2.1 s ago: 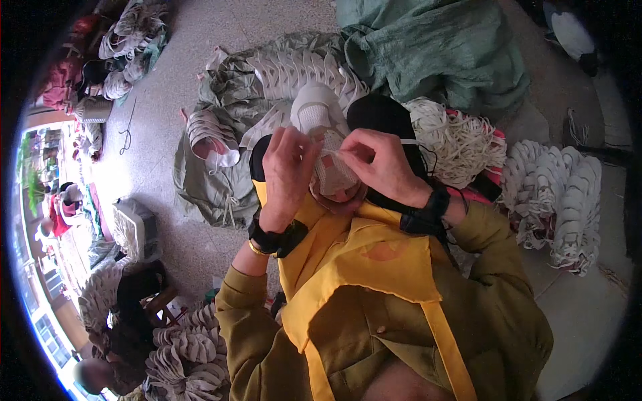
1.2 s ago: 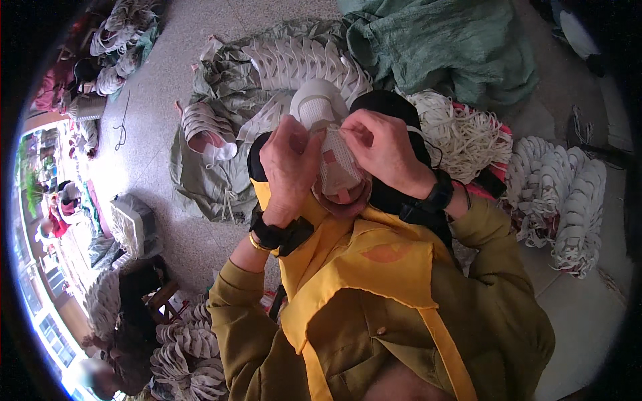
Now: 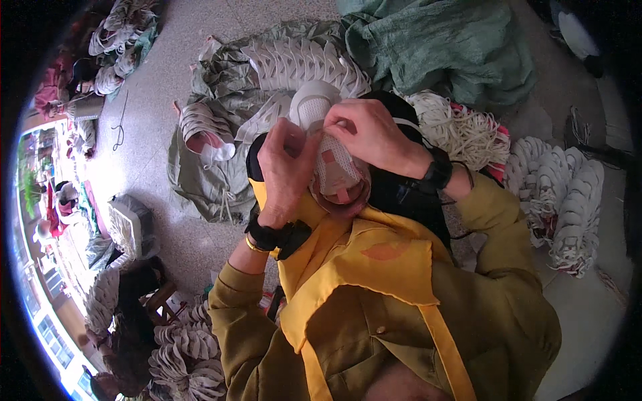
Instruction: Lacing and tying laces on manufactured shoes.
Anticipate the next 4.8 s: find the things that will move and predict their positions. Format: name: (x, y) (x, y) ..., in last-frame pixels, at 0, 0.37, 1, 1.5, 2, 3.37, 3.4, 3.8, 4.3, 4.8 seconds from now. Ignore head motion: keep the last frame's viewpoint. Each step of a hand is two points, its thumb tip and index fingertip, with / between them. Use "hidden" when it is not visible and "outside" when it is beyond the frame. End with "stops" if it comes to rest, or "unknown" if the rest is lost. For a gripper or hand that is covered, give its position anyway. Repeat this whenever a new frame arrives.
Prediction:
flat white shoelace: (404, 122) (401, 121) (396, 118) (333, 127) (325, 128) stops
left hand: (315, 136)/(299, 140) (310, 140)/(301, 140) (310, 134)/(305, 130) (244, 162)/(241, 164) (272, 159)/(265, 154) (130, 252)/(130, 253) (128, 257)/(128, 258) (134, 256)/(134, 257) (127, 255)/(129, 256) (115, 258)/(115, 259)
right hand: (331, 126)/(336, 125) (328, 130)/(332, 123) (326, 128)/(325, 120) (346, 131)/(340, 117) (359, 126)/(349, 116) (484, 109)/(480, 105) (488, 109)/(484, 105) (526, 111)/(522, 108) (548, 124)/(545, 120) (548, 111)/(545, 113)

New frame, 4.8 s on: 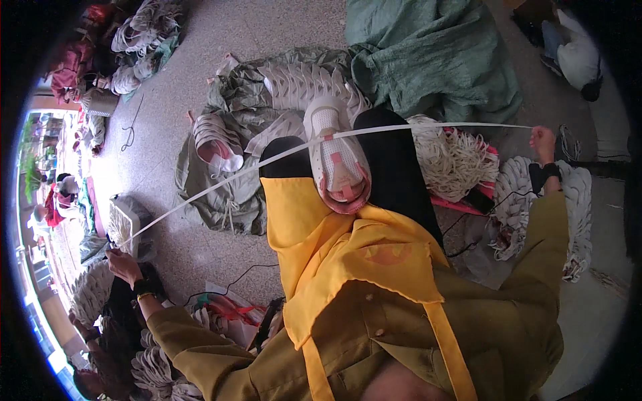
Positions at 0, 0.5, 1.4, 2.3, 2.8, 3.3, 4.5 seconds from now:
left hand: (113, 249)/(114, 250) (110, 246)/(108, 248) (223, 188)/(225, 190) (305, 153)/(301, 154) (307, 149)/(300, 150) (309, 139)/(302, 142) (311, 140)/(303, 139)
right hand: (533, 127)/(531, 129) (534, 117)/(532, 119) (380, 148)/(375, 147) (350, 125)/(345, 117) (344, 127)/(342, 119) (346, 129)/(346, 120) (345, 128)/(348, 121)

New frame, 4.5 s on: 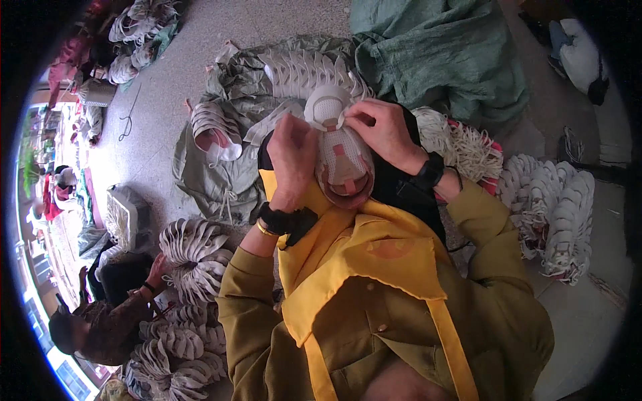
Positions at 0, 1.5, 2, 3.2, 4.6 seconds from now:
flat white shoelace: (329, 126) (333, 129) (331, 128) (327, 127) (340, 114)
white and pink sneaker: (338, 146) (339, 147) (338, 147) (339, 148) (340, 167)
left hand: (312, 131)/(304, 130) (340, 137)/(317, 125) (341, 139)/(319, 130) (319, 143)/(318, 132) (334, 131)/(330, 127)
right hand: (348, 119)/(351, 112) (356, 133)/(356, 125) (355, 141)/(349, 133) (337, 137)/(336, 135) (366, 91)/(362, 85)

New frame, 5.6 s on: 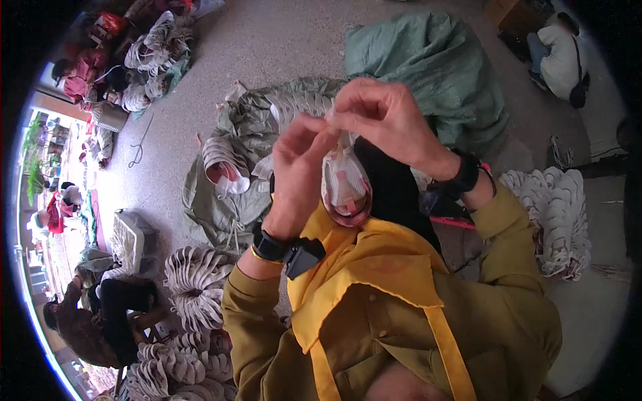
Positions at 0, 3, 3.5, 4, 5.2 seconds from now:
flat white shoelace: (340, 140) (331, 152) (338, 152) (336, 161) (334, 163)
left hand: (333, 129)/(332, 133) (320, 176)/(307, 175) (229, 227)/(224, 236) (283, 193)/(279, 188) (323, 165)/(320, 164)

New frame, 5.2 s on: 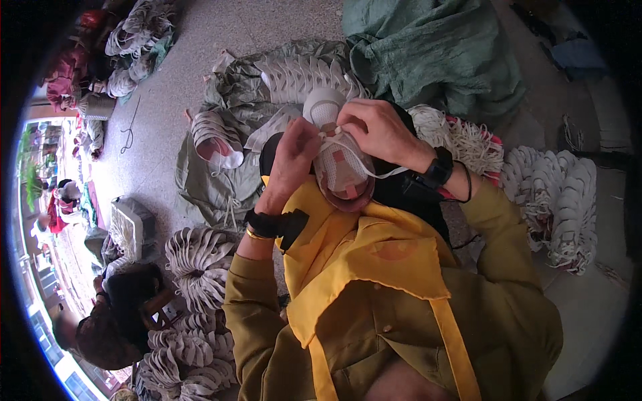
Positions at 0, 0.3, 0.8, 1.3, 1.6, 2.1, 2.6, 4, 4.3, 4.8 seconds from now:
left hand: (317, 142)/(315, 140) (317, 142)/(315, 140) (320, 137)/(314, 138) (318, 153)/(306, 154) (322, 155)/(311, 156) (308, 169)/(295, 164) (311, 167)/(304, 166) (250, 191)/(245, 191) (235, 208)/(229, 211) (235, 206)/(229, 211)
right hand: (347, 122)/(345, 120) (338, 123)/(336, 121) (349, 128)/(345, 121) (345, 142)/(351, 137) (375, 139)/(379, 137) (356, 144)/(358, 134) (337, 138)/(343, 130) (439, 145)/(439, 141) (461, 159)/(461, 152) (389, 158)/(380, 147)

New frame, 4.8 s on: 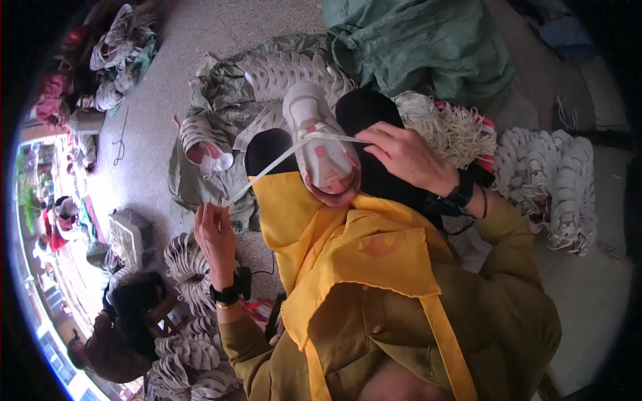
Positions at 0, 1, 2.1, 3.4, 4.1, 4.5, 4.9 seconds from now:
left hand: (225, 209)/(219, 214) (219, 217)/(213, 221) (148, 253)/(148, 255) (291, 166)/(286, 164) (287, 147)/(284, 149) (292, 142)/(287, 145) (297, 144)/(291, 146)
right hand: (374, 149)/(364, 138) (427, 131)/(426, 125) (524, 100)/(522, 98) (340, 113)/(330, 99) (336, 124)/(333, 117) stops

